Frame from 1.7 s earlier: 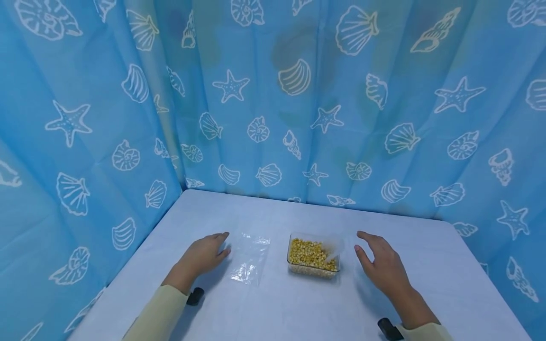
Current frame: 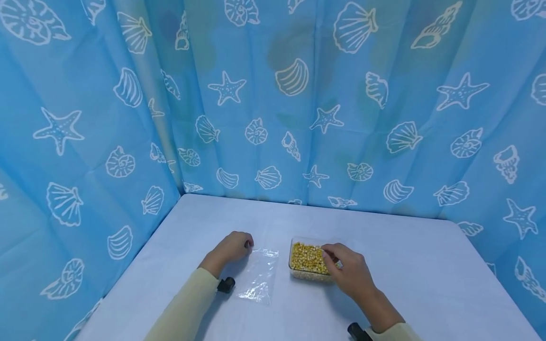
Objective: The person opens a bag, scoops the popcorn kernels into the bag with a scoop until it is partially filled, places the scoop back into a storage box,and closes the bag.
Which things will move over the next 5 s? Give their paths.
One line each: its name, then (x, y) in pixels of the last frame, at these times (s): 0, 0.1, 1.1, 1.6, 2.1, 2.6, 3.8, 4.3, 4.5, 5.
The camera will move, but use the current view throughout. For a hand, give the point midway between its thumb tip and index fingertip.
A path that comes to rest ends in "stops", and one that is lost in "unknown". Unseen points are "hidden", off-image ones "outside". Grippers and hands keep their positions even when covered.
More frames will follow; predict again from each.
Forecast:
clear plastic zip bag: (258, 274) (262, 273) (277, 259) (279, 255) (287, 235) (283, 237) (283, 232) (287, 233) (289, 232) (292, 234)
left hand: (256, 245) (256, 246) (271, 236) (278, 234) (294, 239) (297, 242) (296, 245) stops
right hand: (324, 248) (322, 246) (297, 242) (297, 253) (305, 243) (299, 252) (294, 248) (295, 250) (295, 252) (300, 251)

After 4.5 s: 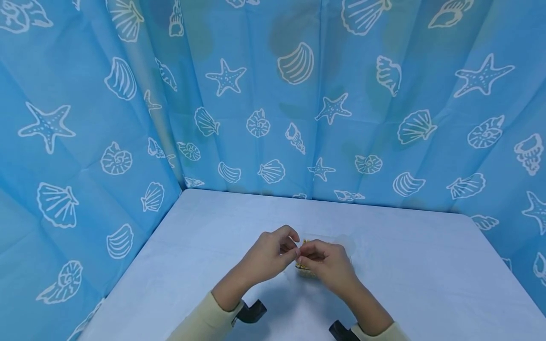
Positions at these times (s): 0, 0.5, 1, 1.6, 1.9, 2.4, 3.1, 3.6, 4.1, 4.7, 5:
clear plastic zip bag: (293, 232) (297, 234) (299, 235) (299, 236) (299, 236) (301, 238) stops

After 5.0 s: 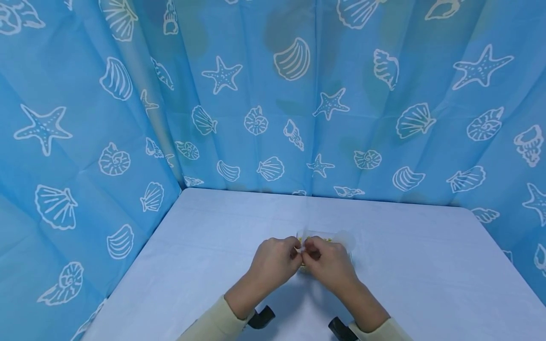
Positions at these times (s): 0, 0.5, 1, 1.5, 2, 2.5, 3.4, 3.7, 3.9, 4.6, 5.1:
clear plastic zip bag: (303, 235) (302, 237) (302, 240) (299, 243) (300, 244) (301, 248) (301, 252) (303, 255) stops

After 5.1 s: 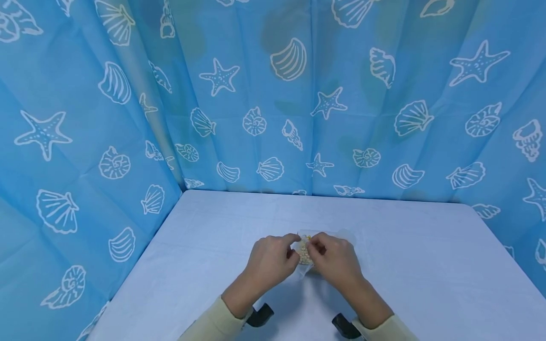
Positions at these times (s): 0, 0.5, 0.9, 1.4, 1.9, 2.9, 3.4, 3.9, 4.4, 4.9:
clear plastic zip bag: (304, 256) (303, 254) (307, 259) (303, 257) (296, 249) (282, 244) (278, 250) stops
translucent plastic scoop: (345, 236) (345, 236) (345, 236) (345, 236) (345, 236) (345, 236) (345, 246) (344, 247) (338, 249) (332, 248)
left hand: (299, 242) (294, 237) (309, 241) (313, 249) (305, 240) (293, 233) (290, 241) (286, 242) (291, 245) (292, 240)
right hand: (313, 242) (312, 242) (312, 241) (311, 242) (311, 241) (356, 215) (365, 221) (366, 219) (361, 226) (363, 231)

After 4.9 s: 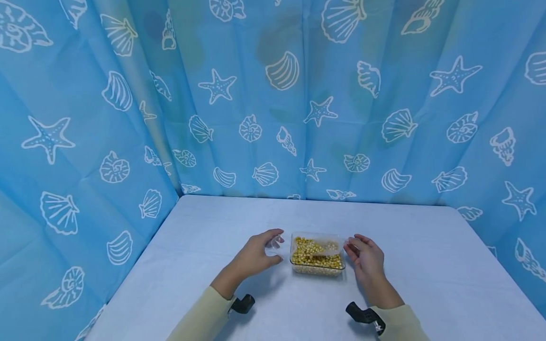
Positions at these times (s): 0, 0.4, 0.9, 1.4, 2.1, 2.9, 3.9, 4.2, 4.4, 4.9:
translucent plastic scoop: (325, 247) (322, 244) (323, 236) (318, 231) (314, 233) stops
right hand: (354, 232) (356, 232) (358, 222) (351, 217) (347, 216) (343, 213) stops

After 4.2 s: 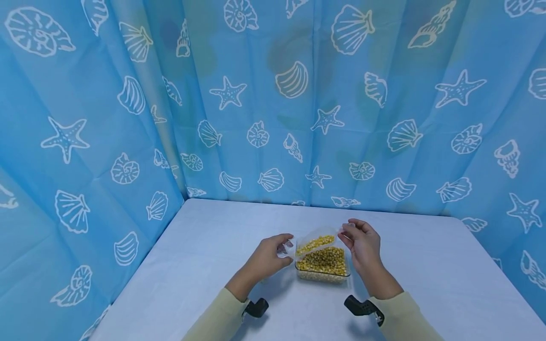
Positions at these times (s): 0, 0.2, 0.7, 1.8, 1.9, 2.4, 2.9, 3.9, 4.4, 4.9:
translucent plastic scoop: (317, 241) (317, 240) (317, 240) (318, 238) (318, 238) (327, 236) (335, 246) (336, 245) (331, 249) (325, 251)
right hand: (347, 219) (347, 218) (347, 217) (346, 217) (347, 217) (356, 216) (364, 222) (363, 222) (352, 226) (341, 234)

